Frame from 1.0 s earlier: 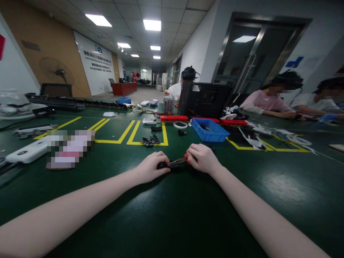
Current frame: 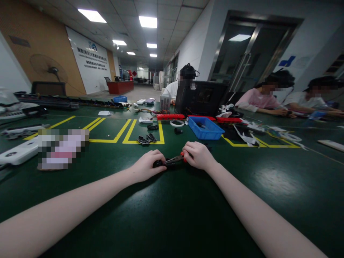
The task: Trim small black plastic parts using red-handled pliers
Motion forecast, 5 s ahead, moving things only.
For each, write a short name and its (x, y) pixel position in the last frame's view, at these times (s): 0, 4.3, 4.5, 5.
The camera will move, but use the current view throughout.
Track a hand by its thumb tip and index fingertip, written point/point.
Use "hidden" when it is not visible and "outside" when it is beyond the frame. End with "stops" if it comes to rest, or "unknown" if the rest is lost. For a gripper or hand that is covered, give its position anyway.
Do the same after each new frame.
red-handled needle-nose pliers: (183, 157) (192, 152) (191, 154) (190, 155)
right hand: (185, 151)/(185, 155) (201, 173)/(191, 159) (195, 161)/(191, 147) (194, 164)/(195, 152)

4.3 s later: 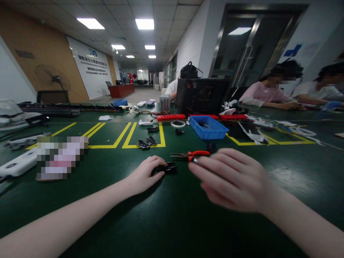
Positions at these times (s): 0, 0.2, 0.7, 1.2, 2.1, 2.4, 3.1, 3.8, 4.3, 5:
red-handled needle-nose pliers: (192, 156) (193, 158) (192, 158) (190, 161) (188, 169) stops
small black plastic part: (167, 168) (167, 170) (166, 169) (160, 160) (160, 164) stops
left hand: (163, 173)/(168, 167) (163, 173)/(169, 169) (163, 173)/(167, 167) (159, 165)/(161, 162) (159, 169)/(162, 166) (159, 169)/(162, 166) stops
right hand: (203, 179)/(192, 164) (197, 165)/(193, 149) (197, 168)/(197, 154) (196, 169)/(195, 149) (195, 178)/(193, 160) (196, 180)/(192, 162) (196, 180)/(192, 161) (196, 182)/(192, 164) (197, 182)/(193, 163) (196, 182)/(192, 169)

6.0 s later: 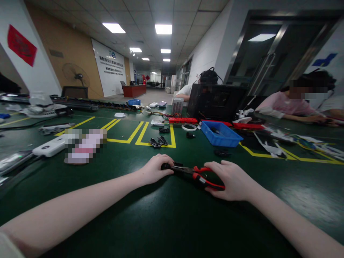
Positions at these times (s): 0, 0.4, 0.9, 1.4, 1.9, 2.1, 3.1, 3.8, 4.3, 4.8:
right hand: (208, 187)/(203, 167) (207, 188)/(202, 169) (205, 187)/(203, 176) (205, 188)/(202, 174) (207, 187)/(202, 168) (207, 187)/(202, 168) (206, 186)/(205, 177) (208, 189)/(202, 170) (208, 183)/(202, 162) (208, 180)/(200, 161)

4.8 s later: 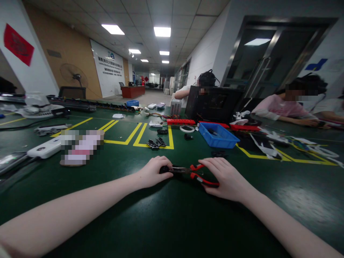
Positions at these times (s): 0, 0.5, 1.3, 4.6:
left hand: (172, 174)/(171, 172) (172, 174)/(172, 172) (172, 174)/(172, 172) (198, 240)/(186, 226)
right hand: (205, 182)/(198, 163) (203, 179)/(197, 160) (204, 182)/(197, 165) (205, 175)/(201, 156)

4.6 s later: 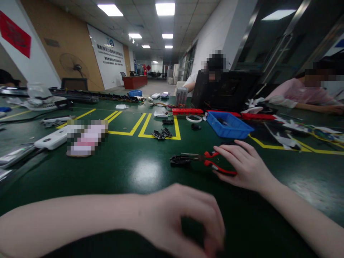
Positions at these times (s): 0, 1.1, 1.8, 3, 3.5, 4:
red-handled needle-nose pliers: (209, 160) (206, 165) stops
left hand: (219, 240)/(203, 223) (178, 165)/(179, 162) stops
right hand: (217, 166)/(214, 147) (214, 174)/(209, 155) (213, 176)/(209, 160) (214, 180)/(210, 163) stops

